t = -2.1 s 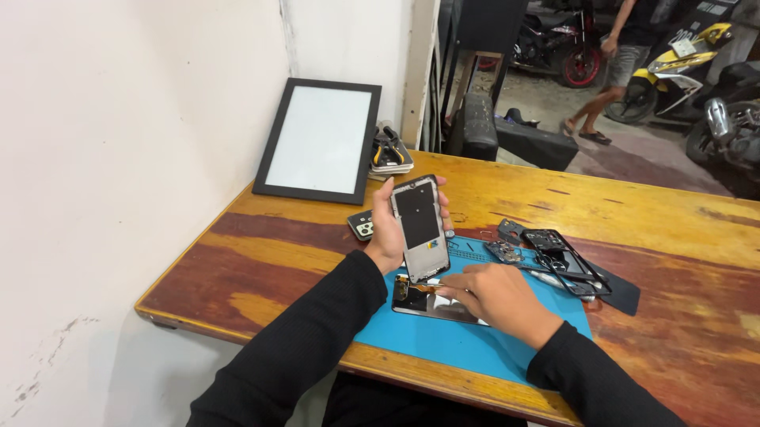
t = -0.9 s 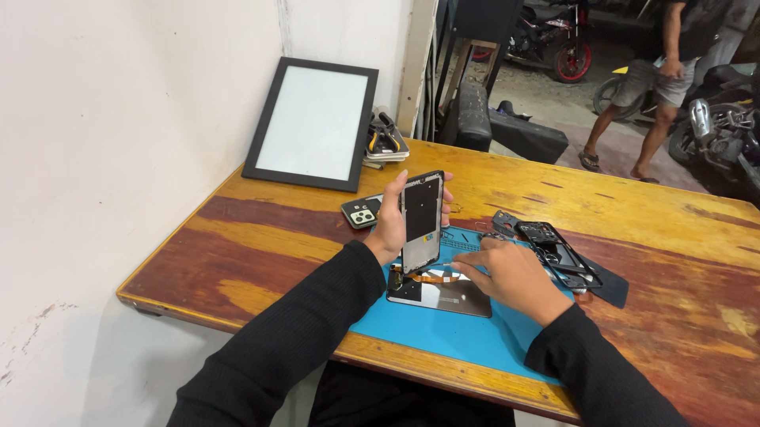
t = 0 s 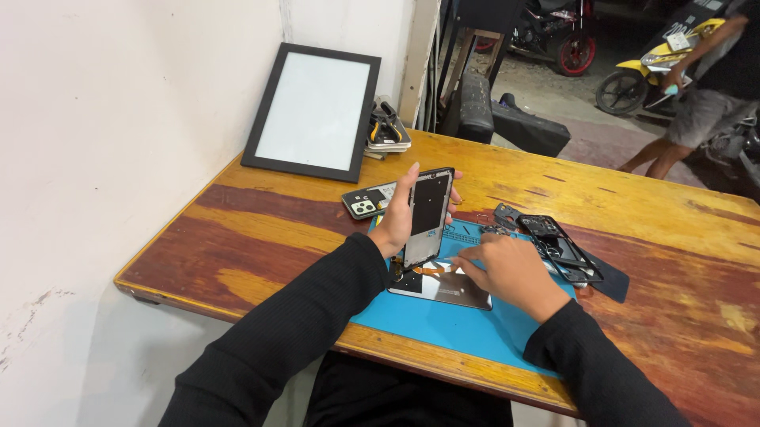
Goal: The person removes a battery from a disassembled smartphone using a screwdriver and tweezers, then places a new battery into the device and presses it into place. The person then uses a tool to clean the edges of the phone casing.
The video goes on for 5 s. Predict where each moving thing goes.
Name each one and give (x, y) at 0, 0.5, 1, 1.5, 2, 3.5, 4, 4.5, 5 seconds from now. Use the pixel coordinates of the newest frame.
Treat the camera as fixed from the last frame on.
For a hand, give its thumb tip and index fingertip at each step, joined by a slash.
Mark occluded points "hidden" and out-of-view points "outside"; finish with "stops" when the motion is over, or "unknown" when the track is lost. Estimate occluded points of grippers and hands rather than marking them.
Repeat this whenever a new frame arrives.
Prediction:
black and silver phone chassis: (427, 217) (433, 217) (413, 207) (386, 186) (393, 188) (450, 223) (445, 226) stops
phone display panel with orange flex cable: (439, 285) (439, 285) (439, 285) (446, 293) (449, 285) (468, 244) stops
thin metal scraping tool: (451, 260) (451, 261) (457, 263) (464, 286) (461, 294) (464, 263) (479, 239) (487, 212) (492, 212)
left hand: (414, 164)/(461, 176) (423, 166)/(466, 180) (385, 154)/(436, 160) (342, 142)/(398, 131) (353, 145)/(407, 137) (455, 157)/(495, 193) (446, 163)/(474, 190) (443, 173)/(475, 194) (441, 172)/(482, 191)
right hand: (457, 266)/(460, 258) (459, 265)/(461, 257) (447, 282)/(458, 258) (456, 318)/(468, 281) (470, 314)/(470, 278) (459, 279)/(481, 255) (480, 244)/(486, 259) (495, 220)/(485, 224) (489, 216)/(487, 214)

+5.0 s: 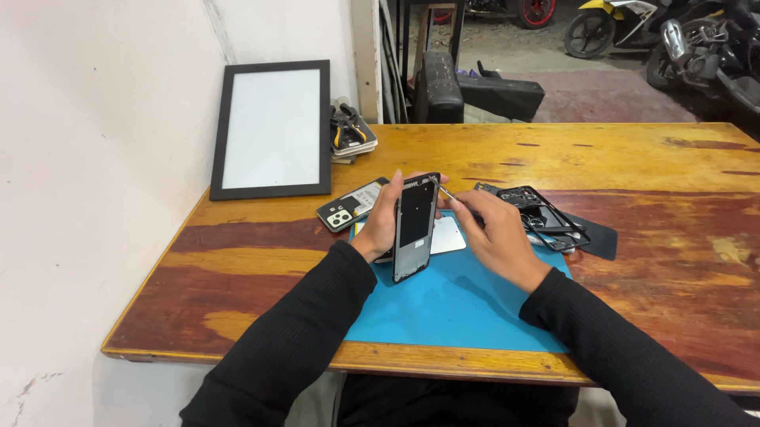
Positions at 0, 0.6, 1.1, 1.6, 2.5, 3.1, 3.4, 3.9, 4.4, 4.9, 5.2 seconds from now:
thin metal scraping tool: (456, 199) (455, 196) (456, 190) (455, 191) (453, 192) (455, 194) (451, 199) (443, 230) (437, 238) (446, 243) (440, 238)
left hand: (395, 171)/(443, 180) (395, 173)/(443, 181) (406, 178)/(437, 188) (403, 177)/(437, 188) (406, 181)/(438, 189) (427, 196)/(431, 194) (422, 191)/(431, 194) (396, 178)/(415, 189) (396, 171)/(407, 190) (426, 186)/(413, 182) (412, 189)/(420, 178)
right hand: (453, 204)/(452, 202) (457, 204)/(456, 199) (463, 201)/(464, 194) (463, 202)/(464, 197) (461, 205)/(462, 192) (461, 203)/(458, 200) (458, 208)/(455, 205) (443, 232)/(444, 238) (442, 241)/(446, 248) stops

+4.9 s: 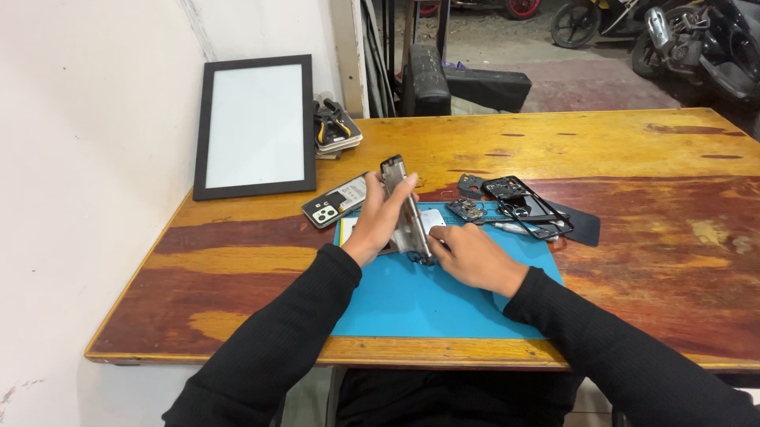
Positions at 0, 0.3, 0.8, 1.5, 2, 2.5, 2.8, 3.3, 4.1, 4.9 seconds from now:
black and silver phone chassis: (408, 213) (402, 211) (393, 214) (366, 191) (371, 190) (401, 215) stops
thin metal scraping tool: (432, 238) (427, 234) (430, 234) (416, 229) (418, 229) (428, 243) (426, 256) (426, 255) (426, 257) (419, 264)
left hand: (410, 181)/(398, 178) (397, 185)/(406, 174) (391, 183)/(405, 176) (352, 170)/(372, 144) (363, 182)/(380, 141) (399, 181)/(434, 178) (394, 172)/(438, 181) stops
right hand: (429, 239)/(433, 248) (429, 237)/(435, 243) (427, 237)/(435, 245) (422, 235)/(433, 245) (422, 233)/(432, 241) (432, 247)/(440, 246) (438, 258)/(441, 252) (439, 257)/(442, 251) (435, 260)/(437, 255) (412, 276)/(418, 266)

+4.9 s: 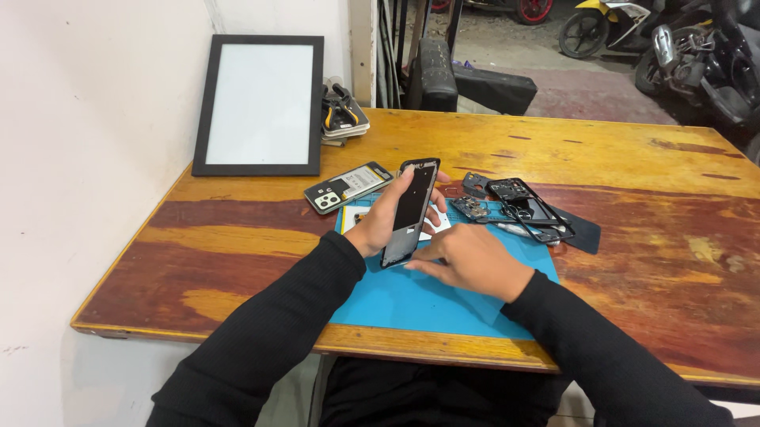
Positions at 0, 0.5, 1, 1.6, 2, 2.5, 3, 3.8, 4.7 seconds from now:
right hand: (413, 272)/(419, 262) (412, 266)/(423, 257) (412, 267)/(434, 262) (412, 268)/(442, 265) (409, 269)/(438, 267) (407, 268)/(441, 268) (404, 270)/(441, 271) (402, 262)/(427, 276) (415, 266)/(441, 258)

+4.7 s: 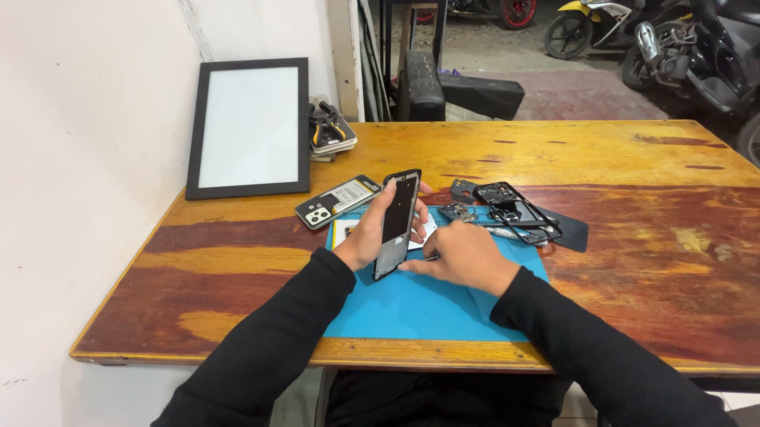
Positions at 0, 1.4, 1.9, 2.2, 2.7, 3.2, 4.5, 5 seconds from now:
black and silver phone chassis: (397, 223) (392, 220) (443, 223) (453, 233) (388, 219) (394, 226) stops
thin metal scraping tool: (423, 260) (436, 252) (350, 385) (364, 380) (429, 202) (421, 186) (422, 185) (421, 211)
left hand: (387, 180)/(428, 194) (388, 177)/(403, 169) (462, 257)/(441, 179) (460, 269)/(458, 191) (361, 168)/(395, 160) (372, 173)/(408, 176) (393, 185)/(407, 170) (389, 183)/(399, 168)
right hand: (406, 273)/(432, 263) (418, 264)/(448, 254) (346, 411)/(304, 330) (365, 399)/(321, 344) (436, 203)/(437, 220) (430, 201)/(421, 178) (440, 209)/(427, 181) (435, 224)/(419, 207)

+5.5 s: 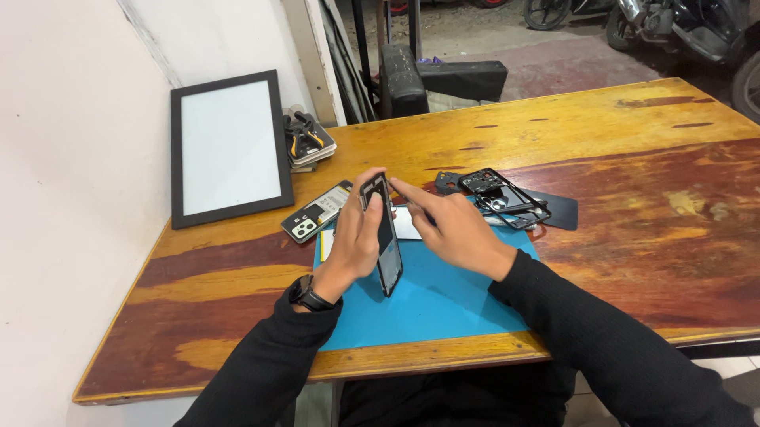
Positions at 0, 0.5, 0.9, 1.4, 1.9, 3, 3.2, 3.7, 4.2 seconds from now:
black and silver phone chassis: (385, 234) (378, 233) (374, 231) (376, 233) (373, 229) (368, 224) (366, 222) (358, 215) (357, 219)
thin metal scraping tool: (400, 195) (393, 192) (397, 224) (402, 229) (406, 246) (406, 258) (399, 255) (397, 253) (393, 250)
left hand: (374, 194)/(383, 170) (370, 190)/(377, 169) (361, 187)/(372, 171) (360, 187)/(370, 172) (358, 182)/(369, 171) (346, 180)/(363, 170) (347, 181)/(362, 164) (332, 170)/(362, 190) (325, 175)/(351, 191)
right hand: (413, 213)/(391, 172) (413, 218)/(388, 181) (419, 238)/(386, 213) (416, 239)/(386, 216) (423, 255)/(392, 242) (420, 266)/(392, 257) (418, 264)/(390, 252) (407, 262)/(383, 248) (404, 258)/(380, 243)

